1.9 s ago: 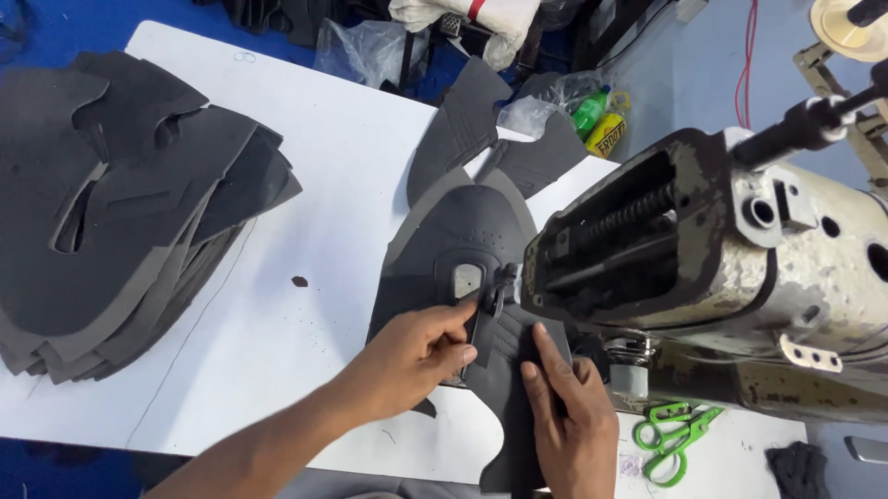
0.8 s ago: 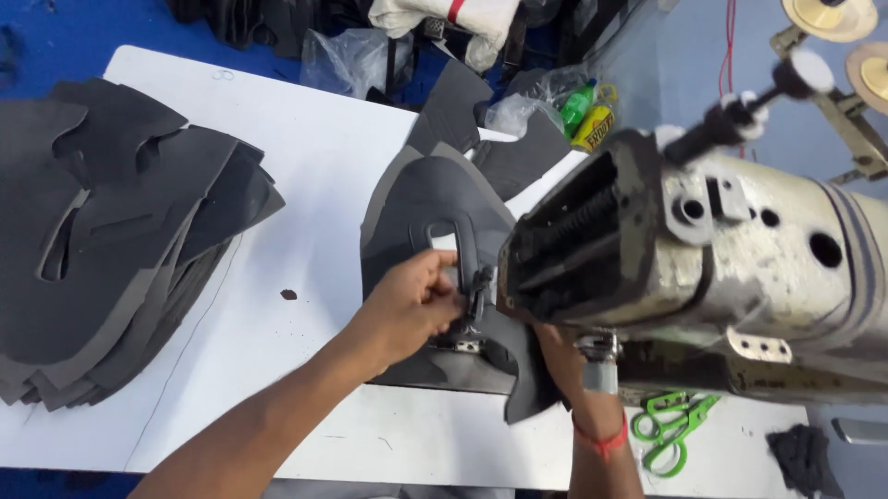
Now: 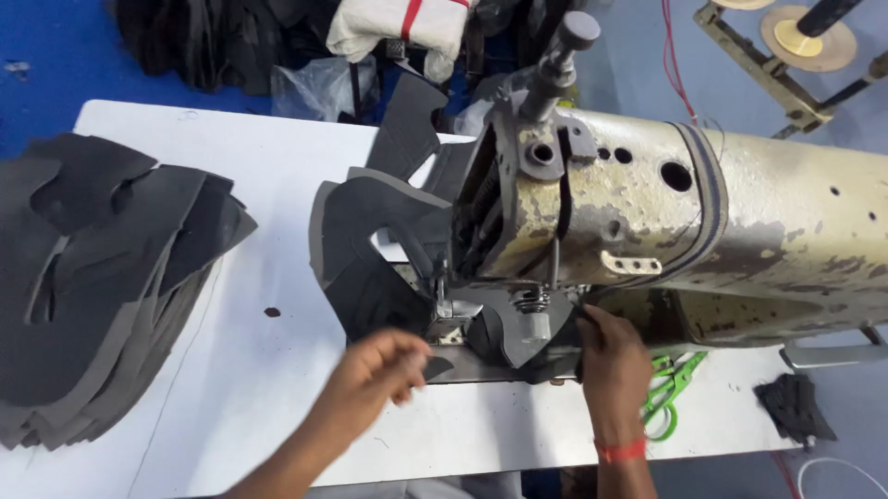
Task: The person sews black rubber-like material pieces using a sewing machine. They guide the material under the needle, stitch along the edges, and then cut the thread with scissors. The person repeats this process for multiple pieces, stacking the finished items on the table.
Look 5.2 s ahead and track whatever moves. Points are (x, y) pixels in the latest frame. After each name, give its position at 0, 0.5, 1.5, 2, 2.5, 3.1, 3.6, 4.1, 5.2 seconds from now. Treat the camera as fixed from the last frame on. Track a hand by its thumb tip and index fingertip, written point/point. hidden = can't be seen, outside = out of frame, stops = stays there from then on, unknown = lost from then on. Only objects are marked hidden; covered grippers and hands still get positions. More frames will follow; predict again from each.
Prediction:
black shoe upper piece: (67, 277) (67, 277) (71, 276) (244, 397) (483, 407) (452, 347) (439, 354) (427, 359) (449, 355)
black U-shaped strip: (562, 353) (479, 424) hidden hidden hidden hidden (599, 395) (452, 375) (457, 364)
left hand: (418, 351)/(427, 349) (485, 394)/(499, 386) (66, 276)/outside outside/(168, 457) (379, 441)/(385, 384) (399, 322)/(410, 313) (412, 384)/(433, 368) (416, 398)/(424, 378) (422, 388)/(426, 364)
right hand: (582, 322)/(590, 307) (498, 449)/(511, 439) unknown

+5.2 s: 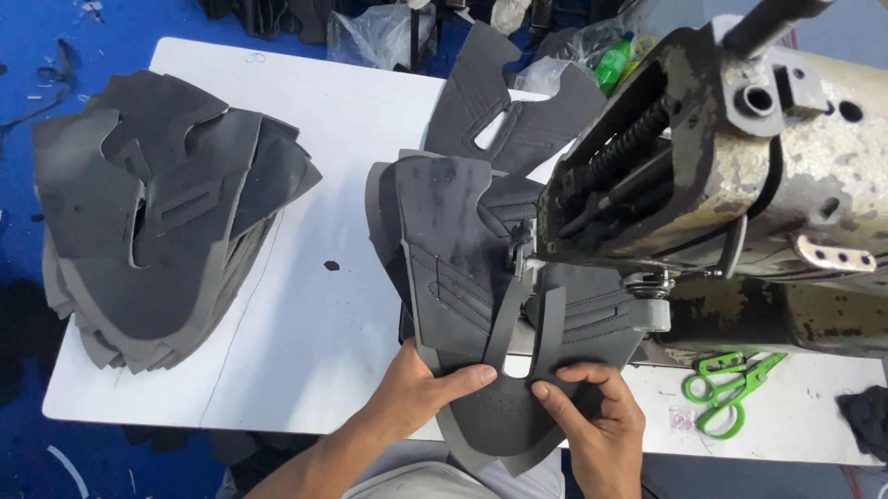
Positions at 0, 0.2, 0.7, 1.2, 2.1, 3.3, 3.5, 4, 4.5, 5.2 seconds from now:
black shoe upper piece: (516, 340) (515, 335) (495, 325) (502, 311) (501, 307) (497, 310) (490, 314) (498, 286) (507, 269) (526, 256)
black U-shaped strip: (522, 349) (520, 345) (516, 332) (520, 311) (525, 307) (511, 315) (509, 319) (515, 284) (513, 261) (516, 261)
left hand: (488, 372)/(489, 346) (488, 367)/(490, 342) (482, 369)/(487, 351) (478, 363)/(487, 334) (507, 352)/(510, 328) (496, 345)/(500, 321) (493, 346)/(497, 317) (505, 313)/(507, 286) (507, 296)/(484, 257) (520, 251)/(530, 199)
right hand: (541, 390)/(560, 379) (578, 375)/(602, 366) (506, 332)/(513, 313) (503, 326)/(503, 300) (535, 307)/(553, 310) (558, 307)/(537, 277) (540, 322)/(505, 282) (545, 311)/(515, 278) (535, 312)/(537, 284) (538, 290)/(546, 274)

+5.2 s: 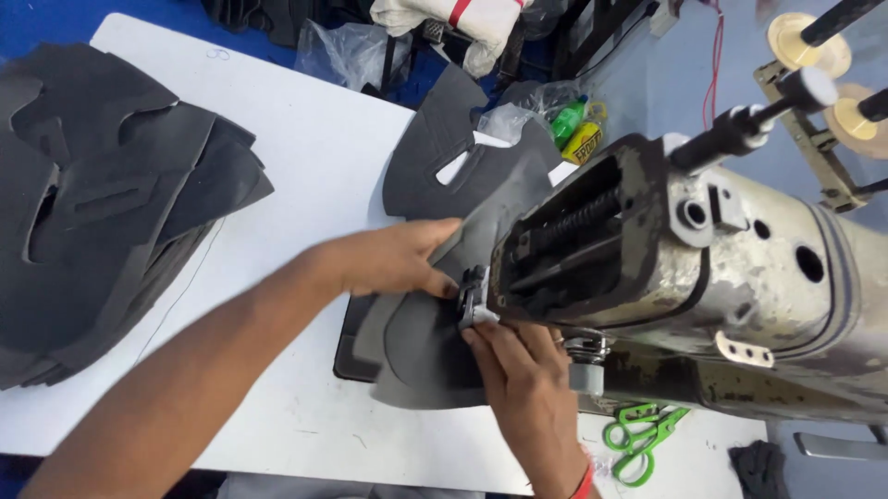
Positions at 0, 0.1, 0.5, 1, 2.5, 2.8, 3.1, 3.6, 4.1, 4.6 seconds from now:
black shoe upper piece: (465, 298) (456, 302) (449, 308) (444, 311) (430, 347) (431, 343) (433, 342) (436, 329) (450, 300) (411, 288)
black U-shaped strip: (455, 301) (455, 301) (456, 301) (451, 308) (445, 339) (447, 329) (446, 328) (450, 313) (465, 272) (400, 263)
left hand: (460, 293)/(476, 241) (461, 281)/(491, 250) (460, 278)/(478, 255) (432, 361)/(433, 335) (449, 335)/(441, 266) (453, 330)/(443, 248) (438, 326)/(443, 269) (436, 308)/(452, 269) (442, 272)/(446, 242) (376, 384)/(382, 369)
right hand: (471, 334)/(481, 319) (471, 332)/(480, 319) (470, 344)/(504, 304) (471, 358)/(466, 330) (466, 361)/(467, 331) (466, 363)/(466, 335) (450, 366)/(465, 336) (450, 357)/(466, 329) (458, 349)/(468, 323) (492, 381)/(491, 343)

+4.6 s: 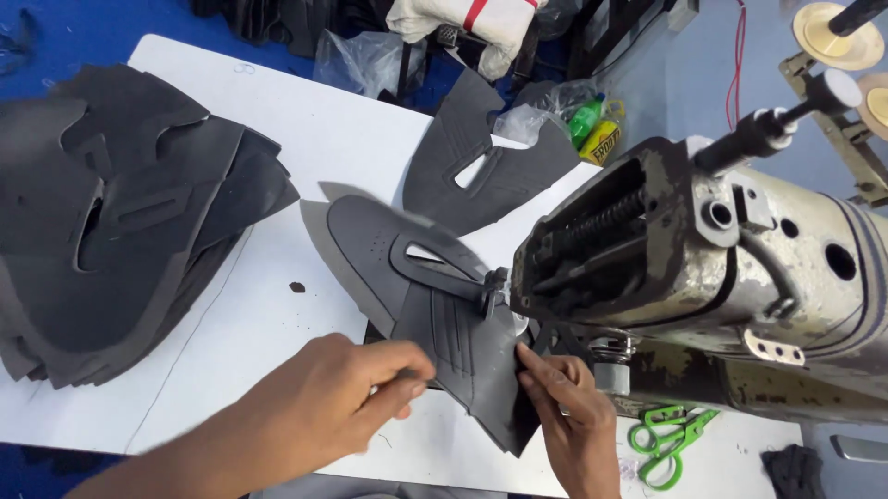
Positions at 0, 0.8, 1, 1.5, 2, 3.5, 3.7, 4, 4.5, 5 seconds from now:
black shoe upper piece: (444, 291) (477, 371) (473, 371) (473, 366) (474, 332) (459, 310) (447, 311) (440, 307) (441, 321) (452, 327)
black U-shaped strip: (433, 266) (473, 371) (469, 372) (470, 362) (488, 312) (472, 307) (464, 303) (454, 289) (478, 289) (466, 300)
left hand: (415, 383)/(419, 369) (497, 324)/(486, 316) (492, 328)/(478, 318) (491, 339)/(479, 314) (500, 327)/(489, 280) (487, 339)/(472, 332) (495, 335)/(478, 332) (495, 330)/(464, 328) (480, 330)/(442, 337) (487, 336)/(463, 349)
right hand: (525, 383)/(523, 345) (488, 427)/(537, 354) (482, 421)/(533, 354) (464, 421)/(521, 358) (472, 393)/(529, 327) (543, 331)/(540, 312) (550, 328)/(545, 312) (559, 319)/(559, 304) (493, 374)/(521, 333) (494, 411)/(518, 363)

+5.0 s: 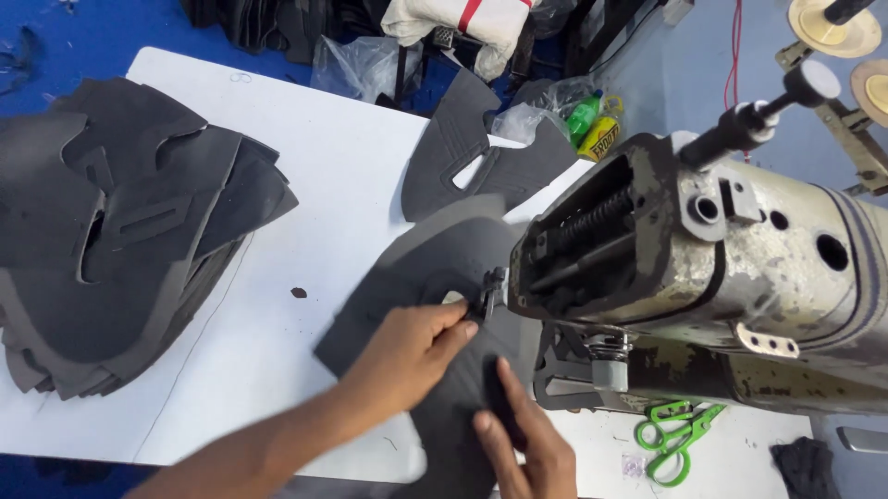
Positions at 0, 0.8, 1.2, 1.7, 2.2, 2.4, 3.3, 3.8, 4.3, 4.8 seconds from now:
black shoe upper piece: (444, 326) (466, 304) (464, 269) (464, 262) (444, 247) (459, 261) (463, 292) stops
black shoe upper piece: (101, 243) (101, 243) (101, 243) (101, 243) (101, 243) (101, 243) (101, 243) (101, 243) (101, 243) (131, 257)
black U-shaped strip: (458, 298) (470, 293) (468, 259) (466, 255) (444, 240) (458, 253) (475, 277) stops
black U-shaped strip: hidden hidden hidden hidden hidden (510, 360) (599, 399) (492, 432) (469, 428) (470, 435)
left hand: (478, 334)/(455, 347) (472, 352)/(485, 307) (474, 317)/(478, 284) (476, 312)/(487, 285) (466, 282)/(459, 256) (466, 303)/(462, 282) (484, 458)/(488, 457) (498, 409)/(514, 410) (226, 257)/(225, 244) (101, 240)/(37, 213)
right hand: (488, 409)/(511, 360) (527, 372)/(548, 329) (538, 333)/(547, 325) (537, 335)/(533, 315) (565, 370)/(565, 361) (501, 371)/(523, 349) (607, 423)/(608, 404) (497, 463)/(497, 449) (453, 459)/(442, 459) (445, 452)/(443, 449)

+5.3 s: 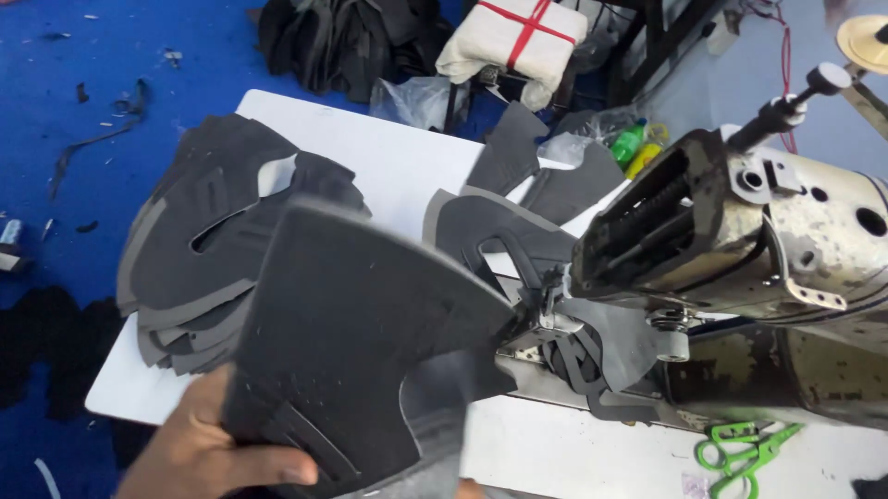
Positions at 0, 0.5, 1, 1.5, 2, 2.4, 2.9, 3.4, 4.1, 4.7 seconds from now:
black shoe upper piece: (375, 388) (540, 410) (535, 391) (544, 398) (542, 395) (543, 385) (539, 383) (522, 385) stops
black U-shaped strip: hidden hidden hidden hidden hidden hidden (704, 449) (538, 418) (538, 397) (533, 398)
left hand: (314, 465)/(325, 402) (485, 394)/(492, 367) (494, 348)/(500, 342) (503, 366)/(506, 358) (501, 368)/(505, 360) (500, 351)/(503, 345) (507, 426)/(523, 398) (485, 409)/(495, 395) (501, 429)/(502, 405) (502, 425)/(501, 405)

